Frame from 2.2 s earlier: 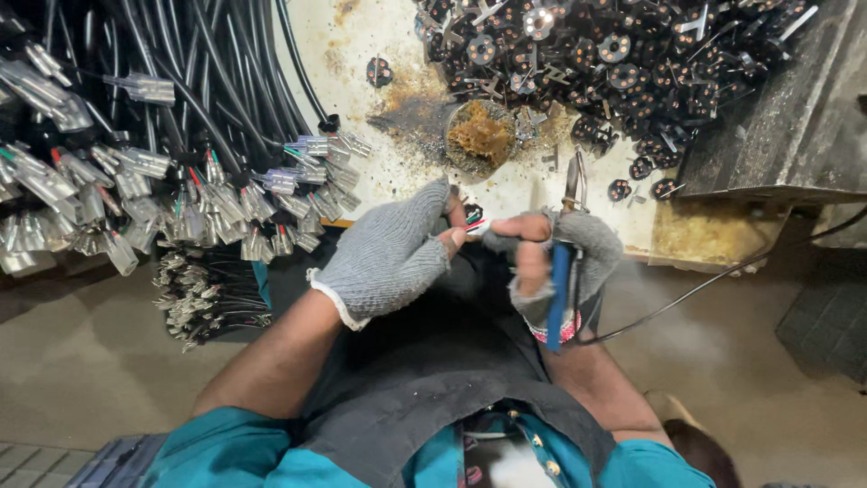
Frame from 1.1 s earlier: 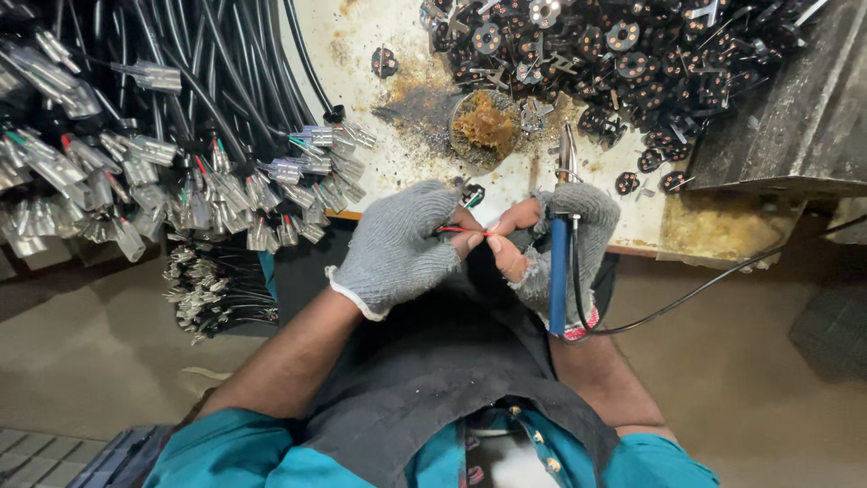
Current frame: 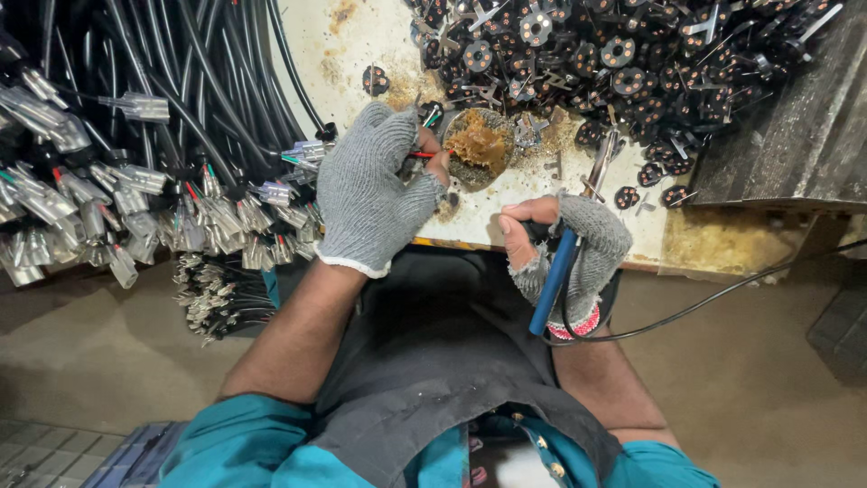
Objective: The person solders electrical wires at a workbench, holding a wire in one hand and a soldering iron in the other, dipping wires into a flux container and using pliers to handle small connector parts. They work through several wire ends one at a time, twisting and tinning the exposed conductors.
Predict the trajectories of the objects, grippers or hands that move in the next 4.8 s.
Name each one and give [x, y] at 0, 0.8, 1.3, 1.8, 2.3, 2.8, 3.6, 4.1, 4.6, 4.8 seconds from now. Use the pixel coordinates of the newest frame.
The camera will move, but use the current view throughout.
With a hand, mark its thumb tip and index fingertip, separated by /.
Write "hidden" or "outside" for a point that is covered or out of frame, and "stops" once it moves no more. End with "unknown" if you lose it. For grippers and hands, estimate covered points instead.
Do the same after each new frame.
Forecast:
blue-handled soldering iron: [572, 237] [554, 244] [513, 258] [511, 249] [512, 244] [513, 242] [518, 298] [525, 296] [528, 298] [521, 301]
black cable with red and green wires: [417, 155] [422, 250] [446, 287] [438, 223] [439, 220] [440, 217] [447, 221] stops
round black connector disc: [431, 113] [449, 212] [455, 212] [461, 212] [464, 213] stops
left hand: [445, 164]/[426, 158] [439, 256]/[424, 246] [455, 297]/[443, 280] [451, 236]/[439, 221] [453, 229]/[446, 214] [459, 225]/[446, 207] [463, 222]/[452, 205] stops
right hand: [506, 214]/[565, 207] [485, 231]/[503, 205] [480, 243]/[478, 230] [461, 235]/[475, 205] [461, 234]/[474, 208] [467, 236]/[475, 208] [490, 281]/[490, 260] [497, 278]/[494, 263] [499, 283]/[502, 261] [493, 284]/[489, 264]

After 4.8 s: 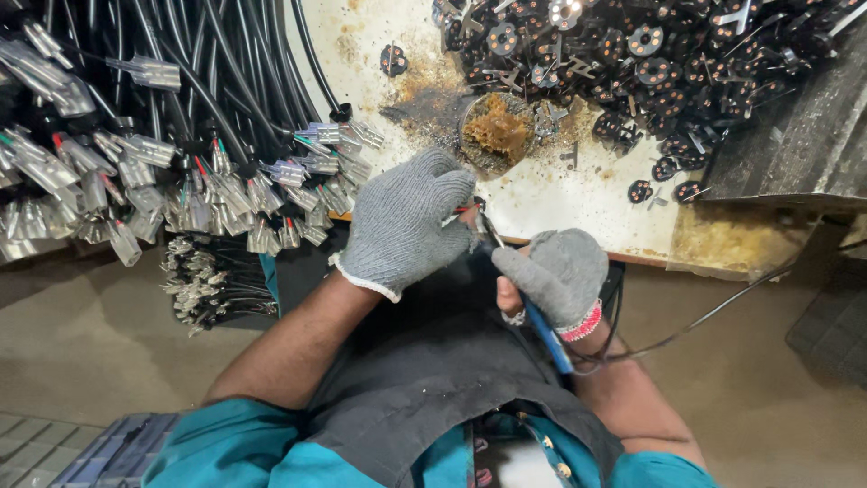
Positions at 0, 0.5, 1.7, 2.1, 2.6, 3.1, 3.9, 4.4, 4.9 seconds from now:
blue-handled soldering iron: [526, 294] [522, 291] [613, 242] [635, 252] [575, 232] [548, 215] [535, 231] [546, 244] [583, 237]
black cable with red and green wires: [458, 210] [459, 210] [458, 209] [459, 208] [461, 208] [460, 207] [458, 204] [447, 214] [441, 229]
round black connector disc: [478, 203] [479, 203] [476, 205] [476, 204] [478, 204] [477, 203] [479, 198] [485, 212] [514, 210]
round black connector disc: [639, 191] [639, 191] [569, 201] [544, 207] [519, 209] [517, 184] stops
left hand: [473, 212]/[465, 194] [473, 210]/[465, 195] [472, 212]/[460, 196] [473, 210]/[460, 197] [474, 211]/[461, 196] [474, 214]/[461, 199] [473, 211]/[459, 195] [469, 219]/[453, 207] [415, 256]/[413, 230]
right hand: [498, 277]/[496, 256] [494, 280]/[491, 258] [579, 200]/[607, 201] [568, 214]/[596, 214] [532, 215]/[554, 196] [515, 187]/[521, 181] [503, 209]/[510, 197] [477, 241]/[498, 197] [508, 224]/[530, 188]

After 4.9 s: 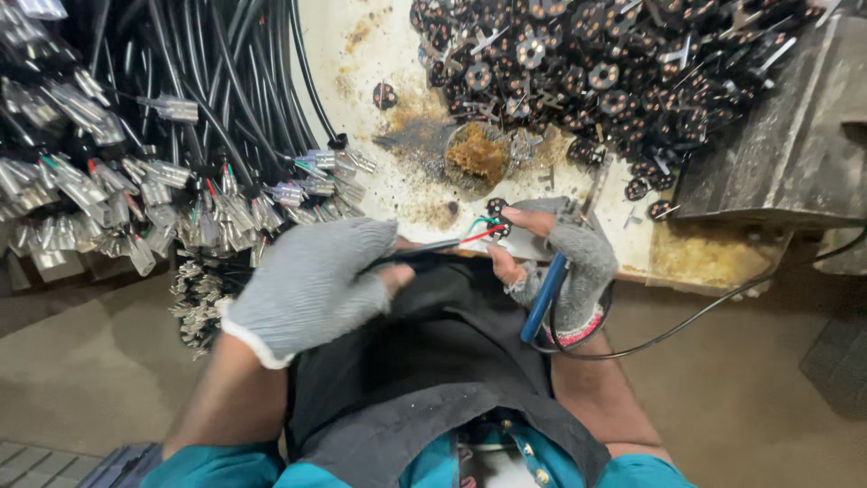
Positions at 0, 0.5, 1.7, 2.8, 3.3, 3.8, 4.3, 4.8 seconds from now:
blue-handled soldering iron: [565, 253] [524, 248] [515, 246] [554, 306] [555, 295] [550, 285] [551, 283] [568, 250]
black cable with red and green wires: hidden hidden [223, 87] [461, 300] [444, 297] [439, 285] [430, 278] [411, 225]
round black connector disc: [497, 207] [492, 205] hidden [477, 219] stops
right hand: [495, 243]/[514, 208] [514, 226]/[504, 210] [490, 230]/[486, 220] [483, 290]/[477, 281] [480, 292]/[486, 287] [483, 280]/[489, 270] [476, 283]/[484, 275] [507, 232]/[563, 210]

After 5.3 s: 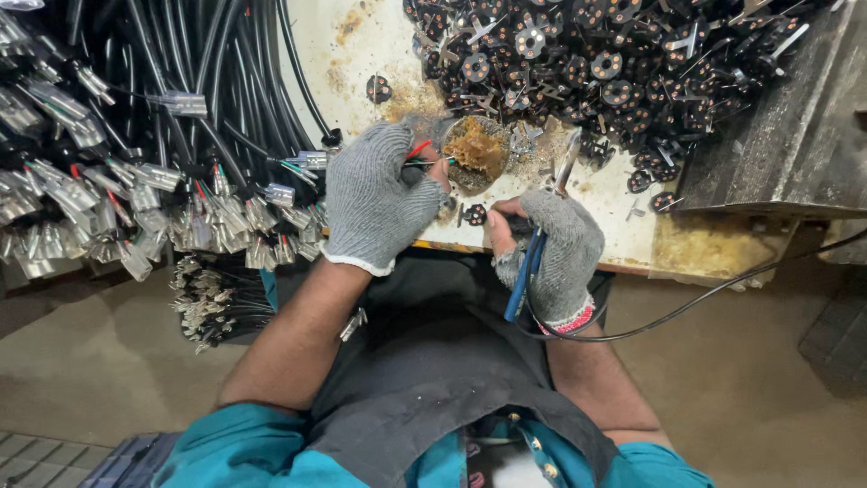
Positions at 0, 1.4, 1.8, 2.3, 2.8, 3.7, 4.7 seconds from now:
blue-handled soldering iron: [540, 233] [544, 265] [534, 301] [526, 299] [520, 299] [524, 301] [537, 233]
black cable with red and green wires: [410, 157] [448, 221] [454, 219] [455, 220] [460, 219] stops
left hand: [445, 169]/[421, 167] [455, 234]/[451, 221] [457, 230]/[448, 213] [460, 230]/[451, 211] [461, 229]/[452, 211] [462, 231]/[453, 208] [464, 232]/[457, 203]
right hand: [493, 212]/[502, 208] [512, 276]/[533, 228] [498, 282]/[507, 263] [493, 283]/[497, 259] [491, 285]/[492, 265] [493, 296]/[495, 267] [494, 220]/[529, 200]

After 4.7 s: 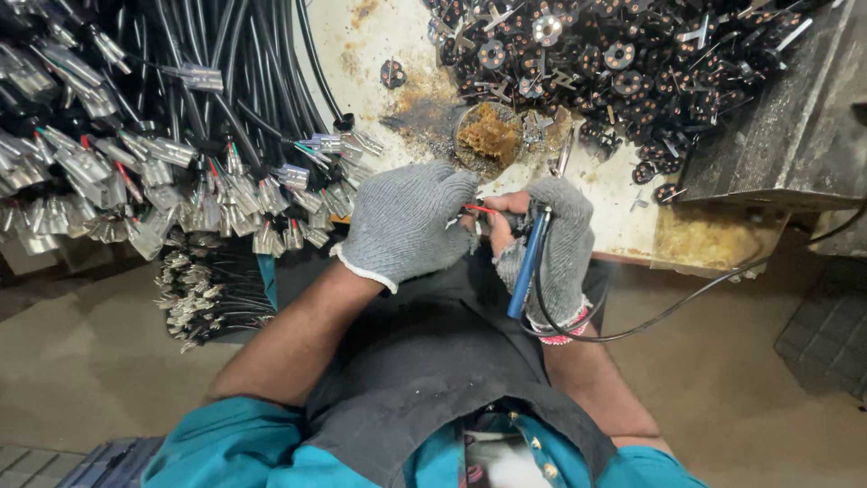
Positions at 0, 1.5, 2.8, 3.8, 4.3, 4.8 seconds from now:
blue-handled soldering iron: [542, 224] [559, 248] [556, 266] [578, 227] [569, 243] [540, 261]
black cable with red and green wires: [469, 207] [473, 236] [452, 250] [421, 149] [414, 236] [447, 248]
round black connector disc: [481, 206] [490, 206] [485, 207] [438, 100] [464, 207] [484, 225]
left hand: [470, 223]/[463, 193] [473, 249]/[473, 237] [471, 264]/[458, 255] [450, 159]/[433, 151] [437, 260]/[422, 246] [465, 268]/[454, 260]
right hand: [498, 211]/[535, 190] [495, 237]/[503, 236] [487, 261]/[494, 259] [521, 205]/[550, 207] [495, 228]/[520, 213] [488, 233]/[509, 232]

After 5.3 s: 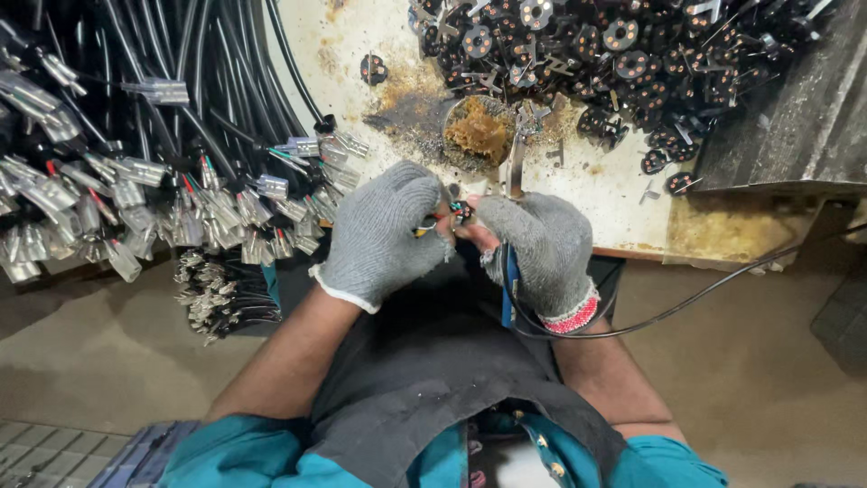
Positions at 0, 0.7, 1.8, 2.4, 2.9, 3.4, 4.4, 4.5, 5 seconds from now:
blue-handled soldering iron: [511, 237] [506, 242] [529, 289] [537, 292] [538, 294] [529, 296] [675, 168] [676, 162] [597, 257]
black cable with red and green wires: [431, 224] [435, 222] [447, 222] stops
round black connector disc: hidden hidden hidden hidden hidden hidden [620, 138] [618, 135] [501, 227]
left hand: [445, 229]/[436, 215] [446, 233]/[446, 193] [460, 218]/[456, 199] [468, 220]/[456, 201] [467, 220]/[456, 202] [465, 219]/[456, 200] [460, 223]/[453, 206] stops
right hand: [467, 220]/[473, 197] [473, 221]/[469, 200] [499, 269]/[503, 260] [501, 277]/[509, 254] [507, 274]/[507, 253] [502, 279]/[497, 262] [604, 158]/[659, 133] [607, 149]/[667, 128] [542, 221]/[546, 203]

